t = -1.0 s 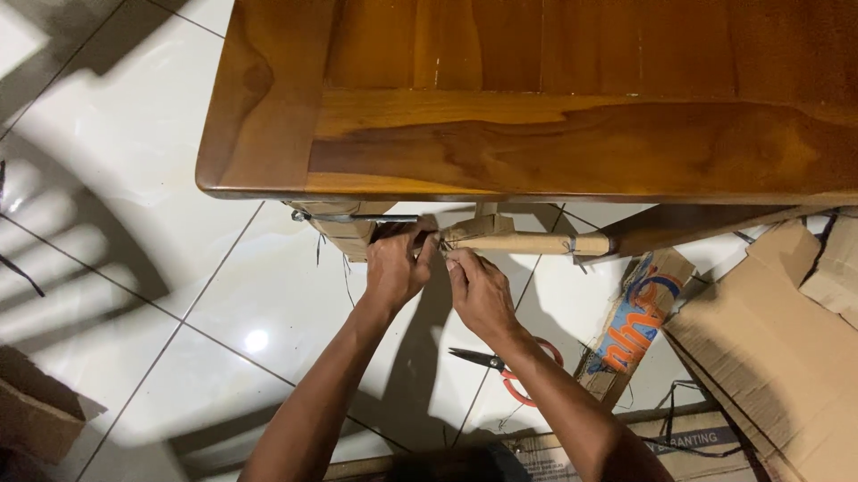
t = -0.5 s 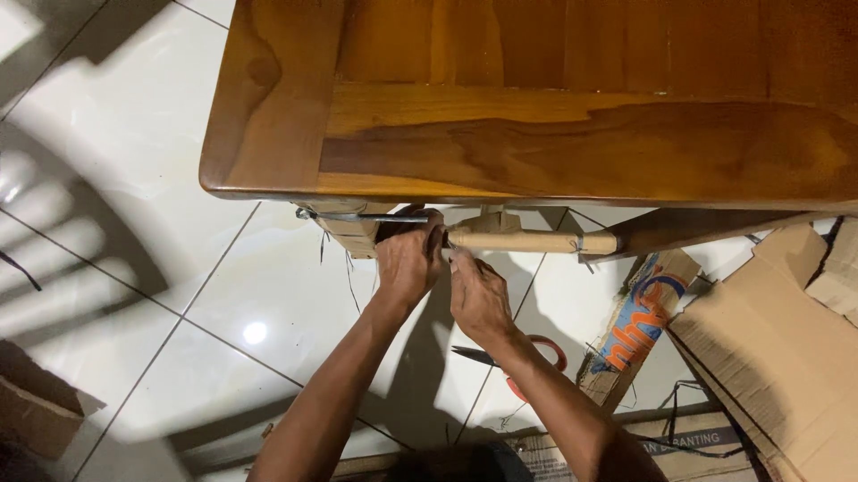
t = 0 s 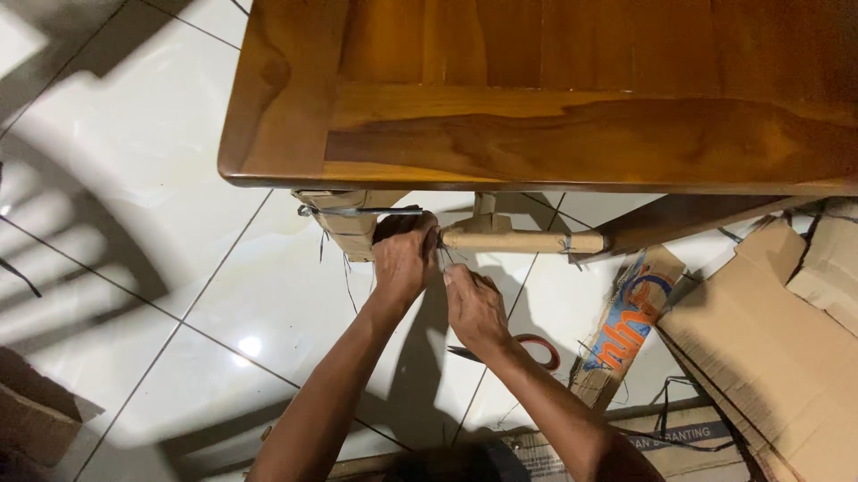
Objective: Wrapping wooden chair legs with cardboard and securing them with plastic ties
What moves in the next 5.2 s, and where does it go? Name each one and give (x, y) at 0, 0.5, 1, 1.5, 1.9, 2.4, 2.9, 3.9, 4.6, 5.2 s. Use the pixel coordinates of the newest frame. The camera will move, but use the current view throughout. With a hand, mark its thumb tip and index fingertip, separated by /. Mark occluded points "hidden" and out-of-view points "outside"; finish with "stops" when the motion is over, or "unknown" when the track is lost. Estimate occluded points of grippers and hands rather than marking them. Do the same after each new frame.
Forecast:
red-handled scissors: (509, 356) (509, 356) (503, 367) (500, 364) (499, 351) (483, 319) (469, 302) (466, 299) (462, 293) (457, 293)
thin black plastic tie: (441, 253) (436, 256) (433, 263) (432, 257) (432, 257) (431, 259) (432, 258) (429, 258) (428, 259) (414, 285)
left hand: (443, 236)/(427, 244) (441, 271)/(439, 266) (424, 284)/(431, 279) (424, 272)/(431, 266) (423, 272)/(430, 269) (424, 273)/(431, 265) (424, 273)/(431, 265) (420, 271)/(427, 264) (422, 272)/(428, 263) (411, 287)/(419, 280)
right hand: (448, 278)/(445, 278) (451, 363)/(455, 368) (522, 371)/(515, 350) (524, 394)/(508, 353) (503, 371)/(492, 344) (490, 337)/(475, 311) (475, 312)/(462, 297) (468, 307)/(461, 292) (464, 301)/(461, 287) (456, 302)/(448, 284)

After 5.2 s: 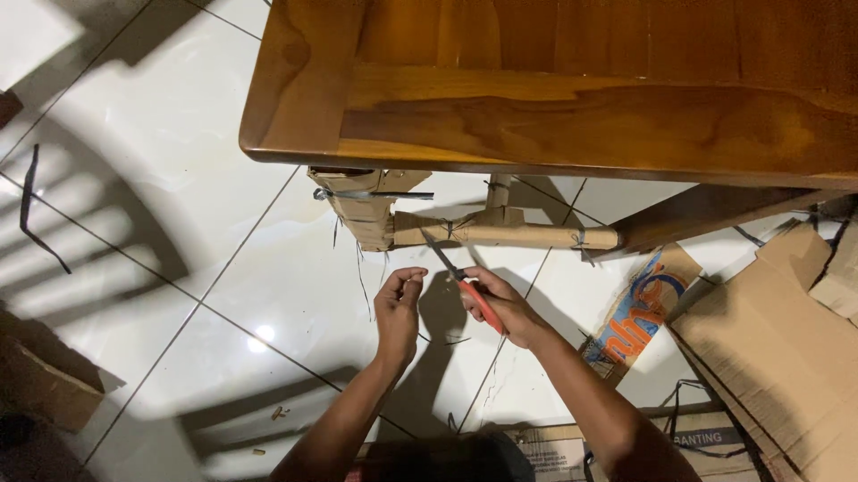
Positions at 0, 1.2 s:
red-handled scissors: (465, 284) (538, 349)
thin black plastic tie: (422, 274) (501, 342)
left hand: (420, 276)/(427, 270) (503, 337)/(507, 330)
right hand: (464, 293)/(456, 276) (496, 356)/(485, 334)

